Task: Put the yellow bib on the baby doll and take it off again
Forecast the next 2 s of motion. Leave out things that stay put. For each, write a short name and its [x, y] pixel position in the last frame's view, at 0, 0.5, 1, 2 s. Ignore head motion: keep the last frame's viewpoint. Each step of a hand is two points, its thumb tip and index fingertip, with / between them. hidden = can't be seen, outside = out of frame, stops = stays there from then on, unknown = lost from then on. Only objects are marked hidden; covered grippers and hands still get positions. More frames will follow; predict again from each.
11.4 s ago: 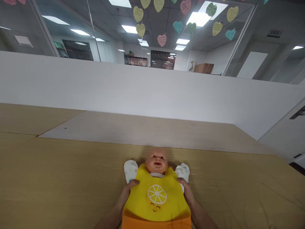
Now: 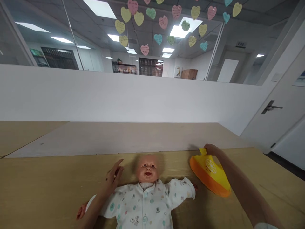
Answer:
left hand: [122, 168]/[123, 160] [123, 169]/[123, 161] [123, 169]/[123, 161] [124, 192]/[127, 190]
right hand: [206, 154]/[205, 153] [211, 148]/[211, 148] [219, 144]/[220, 140] [174, 197]/[170, 182]

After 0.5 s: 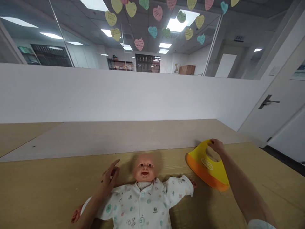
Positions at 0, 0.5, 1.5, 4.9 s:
baby doll in white pajamas: [142, 210] [142, 210] [143, 209] [143, 171]
left hand: [119, 169]/[119, 161] [119, 170]/[119, 161] [121, 192]/[124, 191] unknown
right hand: [209, 144]/[209, 144] [217, 140]/[218, 136] [172, 195]/[168, 181] [155, 153]/[155, 154]

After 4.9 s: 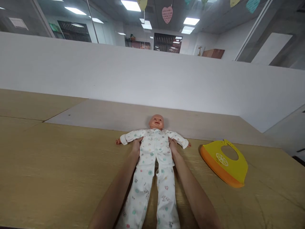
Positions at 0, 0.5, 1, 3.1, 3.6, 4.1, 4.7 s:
yellow and orange bib: [224, 163] [224, 163] [224, 163] [224, 163] [223, 160] [222, 157] [172, 138]
baby doll in white pajamas: [155, 151] [155, 146] [156, 144] [157, 141] stops
right hand: [168, 138]/[168, 139] [168, 134]/[169, 135] [168, 136]/[167, 136] [231, 155]/[233, 157] unknown

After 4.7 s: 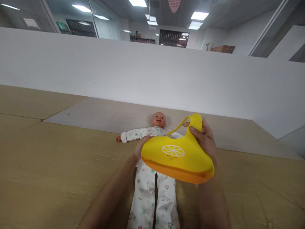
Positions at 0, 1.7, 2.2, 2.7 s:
yellow and orange bib: [177, 154] [156, 137] stops
right hand: [190, 127]/[192, 121] [169, 124]/[170, 124] [167, 127]/[168, 126] [165, 123]/[163, 124]

